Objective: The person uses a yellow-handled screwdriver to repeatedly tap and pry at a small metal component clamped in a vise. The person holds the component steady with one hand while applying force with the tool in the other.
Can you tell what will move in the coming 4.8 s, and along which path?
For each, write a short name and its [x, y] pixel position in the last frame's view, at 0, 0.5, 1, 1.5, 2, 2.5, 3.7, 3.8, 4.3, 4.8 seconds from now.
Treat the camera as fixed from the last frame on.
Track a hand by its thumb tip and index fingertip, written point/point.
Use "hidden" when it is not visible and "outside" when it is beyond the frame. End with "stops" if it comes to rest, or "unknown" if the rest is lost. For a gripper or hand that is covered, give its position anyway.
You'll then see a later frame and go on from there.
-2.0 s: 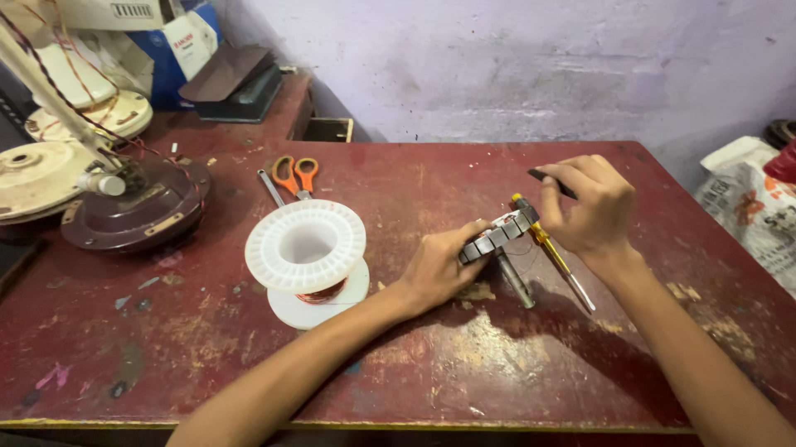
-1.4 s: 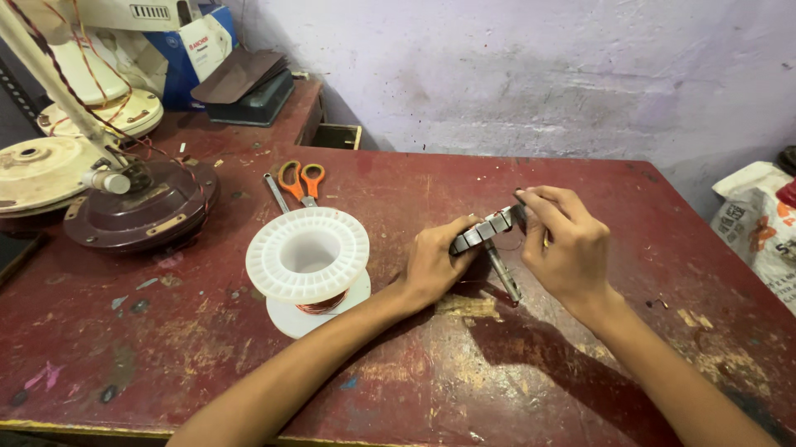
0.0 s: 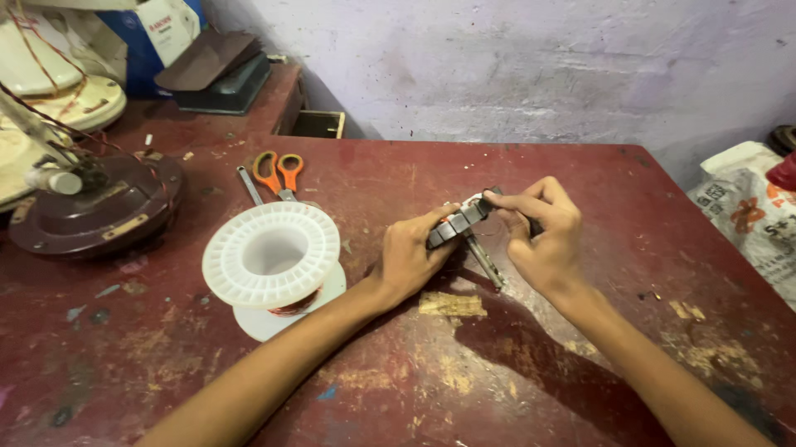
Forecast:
small black wire-guide stick: [517, 215] [526, 209] [534, 205] [525, 202] [532, 206] [524, 203] [515, 209] [514, 208] [500, 206] [482, 228]
left hand: [454, 236]/[456, 203] [457, 237]/[458, 202] [454, 236]/[458, 201] [454, 236]/[455, 201] [456, 234]/[455, 200] [456, 238]/[455, 202] [465, 240]/[450, 207] [467, 241]/[455, 212] [467, 248]/[437, 226] [459, 248]/[461, 206]
right hand: [507, 215]/[492, 197] [512, 206]/[502, 189] [515, 207]/[501, 191] [509, 204]/[498, 186] [509, 207]/[496, 191] [509, 204]/[500, 185] [508, 210]/[498, 194] [507, 209]/[497, 194] [503, 217]/[490, 201] [507, 243]/[472, 220]

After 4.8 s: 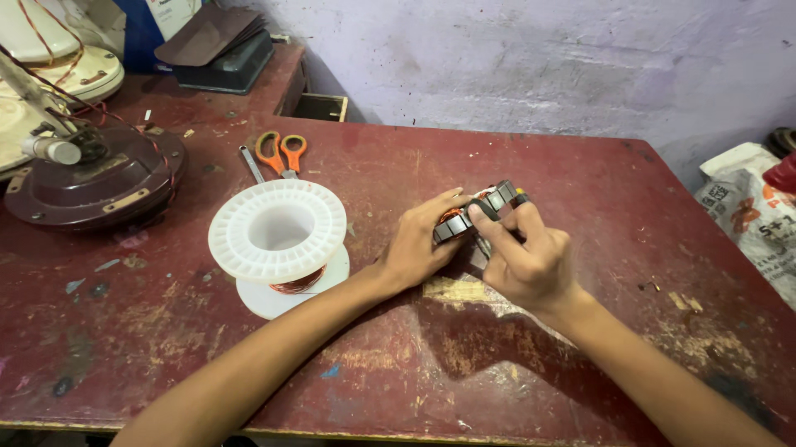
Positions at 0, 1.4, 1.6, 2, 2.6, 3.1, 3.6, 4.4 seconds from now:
small black wire-guide stick: [490, 215] [488, 201] [491, 207] [480, 214] [497, 206] [517, 193] [499, 202] [496, 209]
right hand: [514, 231]/[481, 207] [501, 233]/[475, 206] [507, 238]/[480, 206] [494, 235]/[465, 210] [514, 224]/[488, 198] [513, 207]/[498, 187] [512, 216]/[489, 196] [514, 222]/[486, 201]

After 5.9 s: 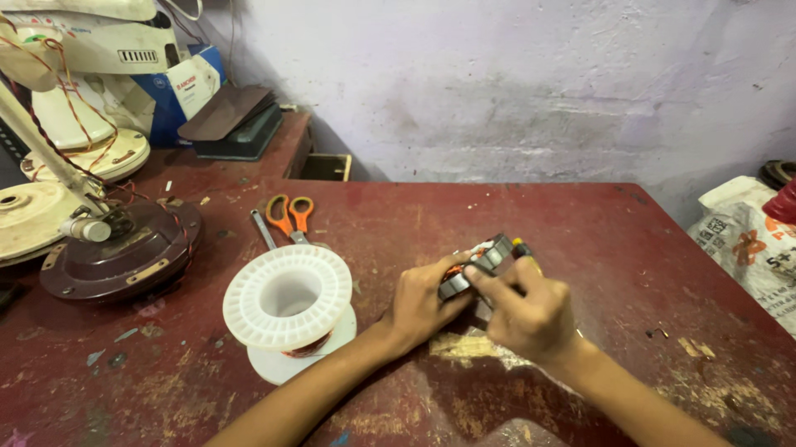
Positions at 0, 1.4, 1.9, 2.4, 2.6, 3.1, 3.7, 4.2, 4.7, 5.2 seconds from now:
small black wire-guide stick: [486, 271] [504, 258] [525, 259] [546, 262] [510, 262] [542, 271] [526, 268] [522, 267] [491, 271] [502, 260]
right hand: [500, 286]/[475, 271] [509, 273]/[493, 256] [521, 257]/[509, 246] [521, 256]/[513, 237] [511, 266]/[498, 254] [513, 258]/[506, 250] [515, 259]/[500, 256] [513, 268]/[501, 254] [511, 277]/[482, 259] [513, 288]/[491, 265]

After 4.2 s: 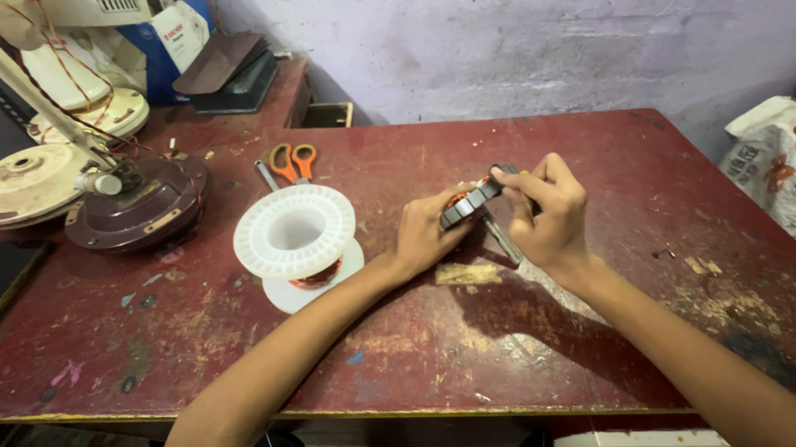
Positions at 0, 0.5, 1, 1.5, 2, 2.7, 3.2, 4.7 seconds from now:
small black wire-guide stick: [517, 186] [487, 192] [497, 180] [497, 186] [510, 181] [480, 200] [537, 189] [521, 189]
right hand: [510, 189]/[497, 174] [506, 197]/[477, 179] [509, 208]/[487, 185] [505, 204]/[482, 183] [512, 195]/[496, 172] [496, 214]/[465, 194] [517, 177]/[507, 162] [506, 180]/[489, 176]

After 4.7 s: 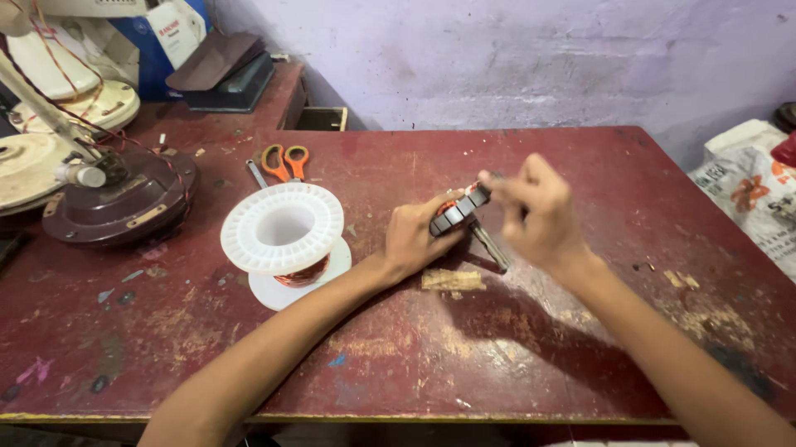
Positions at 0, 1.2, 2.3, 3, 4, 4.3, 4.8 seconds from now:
small black wire-guide stick: [511, 196] [500, 203] [497, 197] [490, 192] [510, 213] [488, 221] [488, 221]
right hand: [497, 187]/[480, 183] [502, 202]/[490, 186] [499, 213]/[486, 191] [497, 203]/[483, 190] [525, 173]/[525, 178] [522, 209]/[506, 154] [464, 201]/[506, 155]

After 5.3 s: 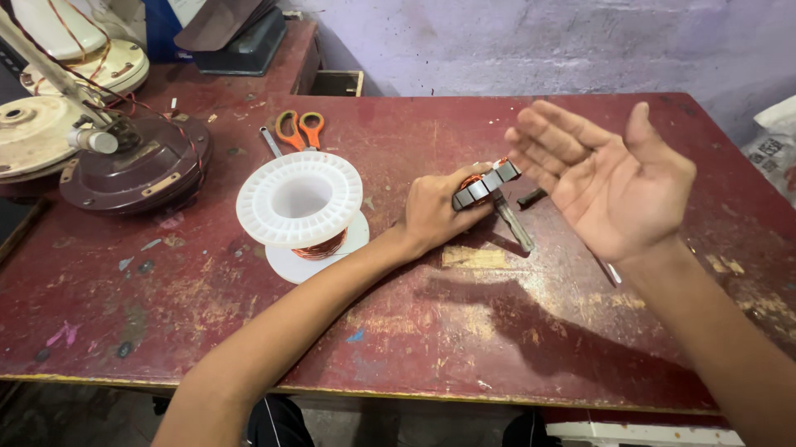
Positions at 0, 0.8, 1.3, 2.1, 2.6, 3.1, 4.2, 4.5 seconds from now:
small black wire-guide stick: [535, 195] [535, 195] [538, 191] [593, 161] [569, 175] [569, 175] [569, 175] hidden
yellow-handled screwdriver: [612, 272] [612, 272] [612, 272] [612, 272] [563, 190] [617, 136] [511, 239] [608, 152]
right hand: [641, 101]/[539, 108] [594, 139]/[612, 168] [578, 195]/[550, 178] [587, 179]/[590, 160] [557, 201]/[573, 211] [595, 140]/[590, 138] [508, 195]/[523, 186] [558, 150]/[562, 152]

